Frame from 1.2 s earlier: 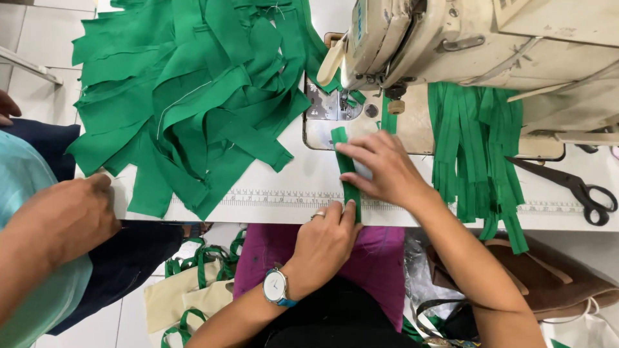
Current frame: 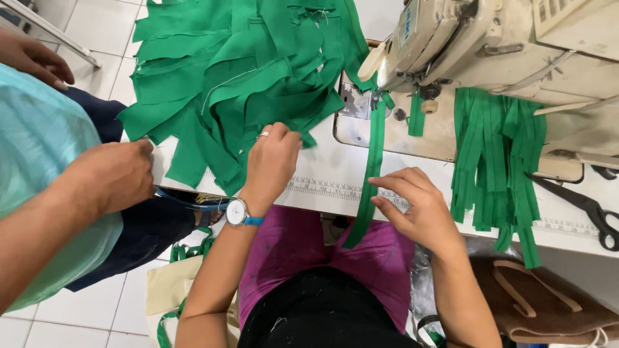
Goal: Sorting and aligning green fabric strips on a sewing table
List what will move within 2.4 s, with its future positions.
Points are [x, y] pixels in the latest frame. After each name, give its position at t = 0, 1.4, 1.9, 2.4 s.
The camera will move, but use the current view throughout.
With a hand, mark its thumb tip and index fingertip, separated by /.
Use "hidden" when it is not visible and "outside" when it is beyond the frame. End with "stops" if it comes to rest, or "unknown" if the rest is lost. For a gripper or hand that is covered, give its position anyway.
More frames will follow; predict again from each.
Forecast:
narrow folded green fabric strip: [372, 174] [375, 159] stops
wide green fabric strip: [271, 121] [327, 222] [373, 246] [375, 220]
left hand: [297, 141]/[296, 142] [318, 183]/[299, 178] [352, 227]/[358, 201] [367, 200]/[369, 198]
right hand: [372, 197]/[368, 182] [337, 224]/[333, 194] [388, 239]/[380, 233] outside

